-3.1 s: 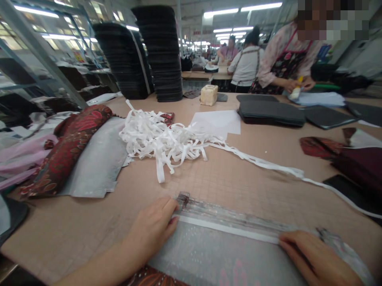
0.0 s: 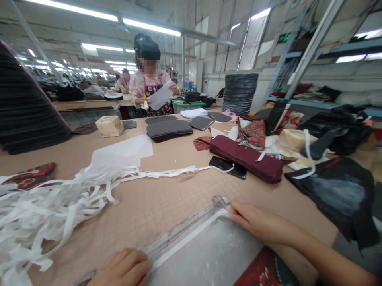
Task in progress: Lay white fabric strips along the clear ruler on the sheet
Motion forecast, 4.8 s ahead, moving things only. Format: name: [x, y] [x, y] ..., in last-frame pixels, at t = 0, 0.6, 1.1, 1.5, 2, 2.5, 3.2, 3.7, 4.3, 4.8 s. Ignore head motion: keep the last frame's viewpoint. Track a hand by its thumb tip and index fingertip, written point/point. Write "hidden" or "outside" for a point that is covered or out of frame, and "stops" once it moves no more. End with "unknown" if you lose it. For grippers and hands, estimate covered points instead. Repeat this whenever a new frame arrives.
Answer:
red patterned fabric panel with gray backing: [200, 261] [210, 254] [219, 258] [209, 257] [195, 269] [188, 283] outside outside [183, 279] [181, 277]
right hand: [232, 216]/[234, 219] [227, 211]/[219, 203] [226, 213]/[218, 213] [228, 223]/[214, 217] [205, 236]/[198, 237] [193, 249]/[184, 257] outside outside outside outside

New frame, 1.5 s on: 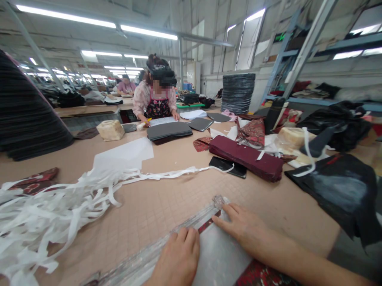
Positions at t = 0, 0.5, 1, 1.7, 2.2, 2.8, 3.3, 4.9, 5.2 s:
red patterned fabric panel with gray backing: [212, 258] [191, 277] outside outside outside outside outside outside [195, 269]
left hand: [190, 247]/[197, 238] [167, 263]/[177, 255] outside/[143, 285] outside outside outside outside outside [178, 257]/[181, 259]
right hand: [229, 222]/[215, 217] [206, 235]/[199, 237] [194, 249]/[186, 257] outside outside outside outside [201, 248]/[190, 246] [230, 215]/[222, 217]

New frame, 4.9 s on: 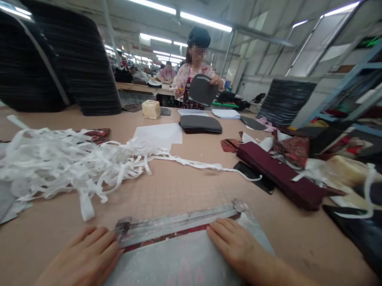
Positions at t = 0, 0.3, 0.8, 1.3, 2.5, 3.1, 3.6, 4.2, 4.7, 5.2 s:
white fabric strip: [209, 166] [209, 166] [209, 166] [209, 166] [209, 166] [209, 166] [203, 166] [254, 153] [284, 162] [240, 175]
red patterned fabric panel with gray backing: [176, 262] [209, 253] [232, 256] [233, 256] [215, 245] hidden hidden hidden hidden hidden
left hand: [114, 248]/[115, 258] [196, 236]/[197, 239] [235, 222]/[240, 217] [234, 222]/[241, 215] unknown
right hand: [218, 239]/[207, 232] [251, 222]/[241, 220] [248, 213]/[241, 215] [245, 209]/[241, 212] [242, 207]/[240, 204] [256, 197]/[255, 201] [248, 173]/[246, 176] [314, 151]/[314, 146] [305, 155]/[306, 151] [238, 174]/[233, 175]

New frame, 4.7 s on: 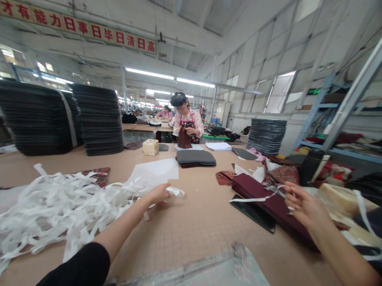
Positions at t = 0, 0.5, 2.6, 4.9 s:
white fabric strip: [269, 195] [230, 212] outside outside
left hand: [174, 197]/[174, 191] [214, 216]/[222, 200] outside unknown
right hand: [284, 187]/[284, 184] [225, 211]/[222, 212] unknown

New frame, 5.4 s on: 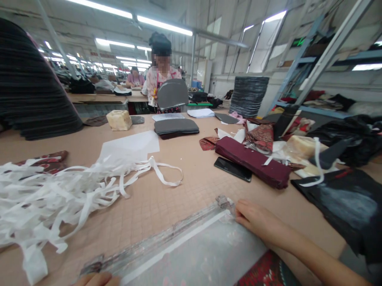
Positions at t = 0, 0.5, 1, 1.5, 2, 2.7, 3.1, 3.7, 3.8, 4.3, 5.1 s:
white fabric strip: [173, 246] [190, 234] hidden hidden hidden hidden hidden hidden hidden hidden hidden
red patterned fabric panel with gray backing: [194, 261] [202, 251] [211, 252] [216, 255] [213, 256] [182, 275] [182, 281] [183, 274] [182, 273] outside outside
right hand: [238, 216]/[240, 221] [231, 212]/[220, 203] [232, 210]/[227, 209] [233, 211]/[226, 212] [233, 221]/[221, 217] [181, 246]/[176, 250] [167, 257]/[164, 263] [196, 251]/[178, 259] [192, 249]/[178, 261] [113, 283]/outside outside

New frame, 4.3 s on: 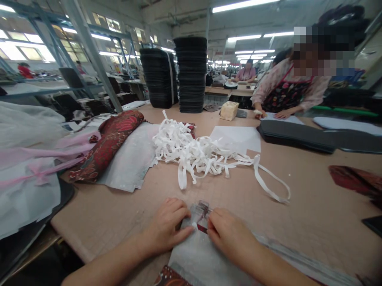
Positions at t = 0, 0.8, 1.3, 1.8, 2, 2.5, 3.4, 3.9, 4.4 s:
red patterned fabric panel with gray backing: [218, 269] [214, 270] [215, 268] [218, 264] [219, 263] [221, 261] outside outside outside
left hand: [191, 227]/[191, 222] [193, 227]/[191, 222] [189, 235]/[194, 240] [189, 221]/[190, 220] [193, 224]/[192, 228] [193, 231]/[197, 226] [247, 247]/[245, 251] outside outside
right hand: [214, 228]/[211, 231] [206, 230]/[200, 231] [211, 227]/[201, 232] [203, 219]/[197, 225] [200, 217]/[197, 225] [199, 212]/[196, 215] outside outside outside

